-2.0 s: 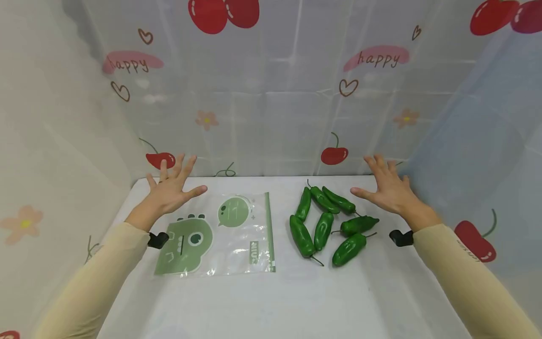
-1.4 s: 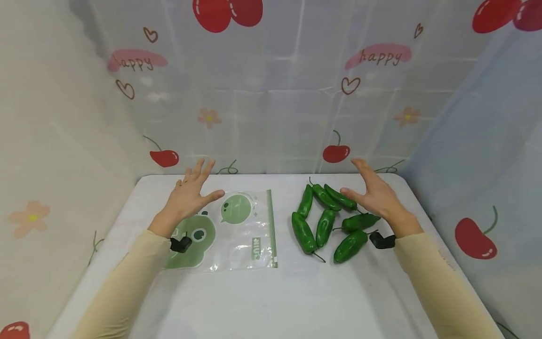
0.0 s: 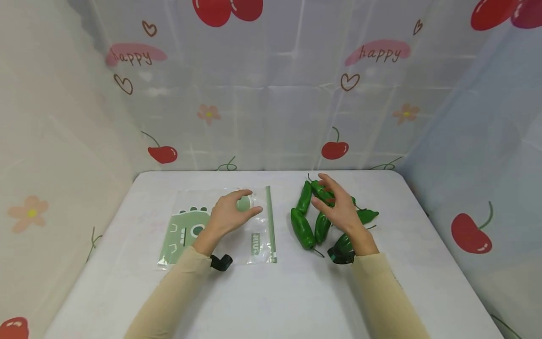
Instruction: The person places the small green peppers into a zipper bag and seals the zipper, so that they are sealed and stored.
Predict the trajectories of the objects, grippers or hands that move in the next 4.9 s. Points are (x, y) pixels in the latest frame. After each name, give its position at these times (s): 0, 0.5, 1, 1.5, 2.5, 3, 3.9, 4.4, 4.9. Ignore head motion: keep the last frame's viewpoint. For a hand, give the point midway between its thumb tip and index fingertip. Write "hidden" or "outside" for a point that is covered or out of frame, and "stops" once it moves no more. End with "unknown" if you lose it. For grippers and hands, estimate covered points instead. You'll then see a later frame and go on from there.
left hand: (259, 200) (270, 207) (273, 206) (274, 212) (272, 222) (269, 223) (267, 223) (266, 220) (259, 215)
right hand: (317, 187) (304, 195) (288, 204) (282, 211) (279, 222) (278, 223) (273, 226) stops

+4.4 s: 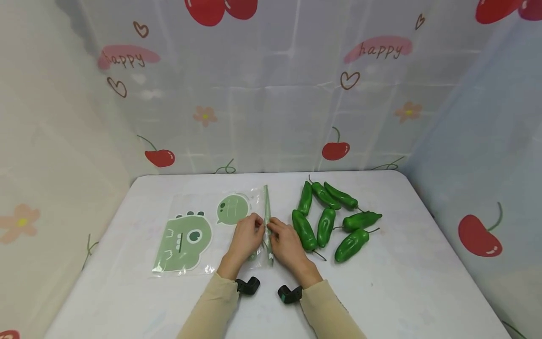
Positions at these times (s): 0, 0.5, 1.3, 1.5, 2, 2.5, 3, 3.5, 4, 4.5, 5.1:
left hand: (265, 224) (259, 219) (261, 218) (260, 216) (254, 213) (246, 206) (247, 206) (251, 210) (254, 216) stops

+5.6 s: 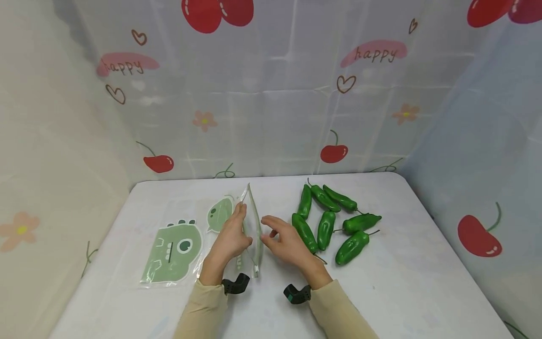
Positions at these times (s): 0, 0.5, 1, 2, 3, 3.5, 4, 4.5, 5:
left hand: (249, 221) (249, 221) (250, 218) (251, 218) (254, 220) (258, 220) (261, 224) stops
right hand: (263, 228) (258, 231) (258, 234) (256, 237) (270, 218) (293, 214) (324, 207) (348, 206) (363, 223)

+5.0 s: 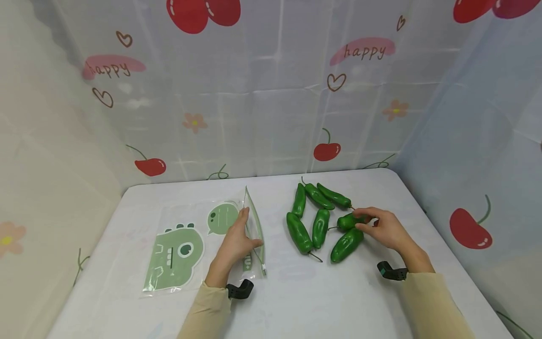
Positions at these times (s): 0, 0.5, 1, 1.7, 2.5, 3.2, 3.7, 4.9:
small green pepper: (346, 245) (347, 244) (348, 249) (339, 242) (307, 221) (283, 215) (276, 214) (259, 221)
right hand: (357, 220) (357, 237) (357, 242) (349, 238) (320, 219) (295, 213) (286, 212) (271, 217)

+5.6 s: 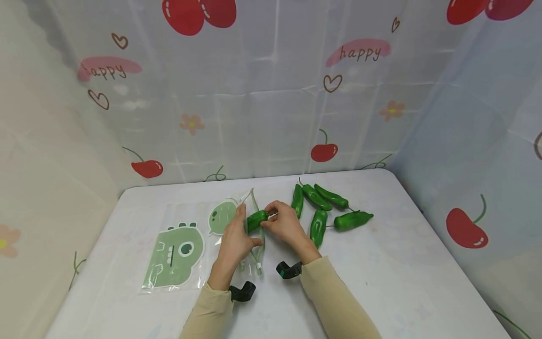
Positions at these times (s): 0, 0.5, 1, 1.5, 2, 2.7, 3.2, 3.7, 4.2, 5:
right hand: (266, 218) (261, 219) (256, 219) (253, 213) (254, 210) (266, 214) (285, 215) (315, 211) (346, 212) (364, 215)

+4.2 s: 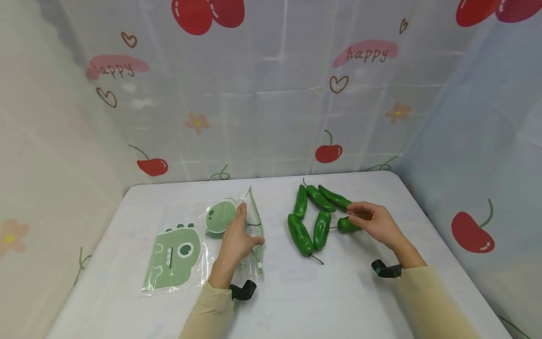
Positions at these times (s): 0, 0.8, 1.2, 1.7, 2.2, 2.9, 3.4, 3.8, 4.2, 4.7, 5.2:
small green pepper: (349, 224) (349, 224) (358, 222) (358, 226) (359, 228) (352, 223) (339, 219) (328, 217) (316, 213) (302, 209) (288, 211)
right hand: (350, 214) (368, 216) (363, 222) (361, 224) (363, 226) (360, 222) (350, 216) (338, 213) (326, 210) (311, 206) (296, 208)

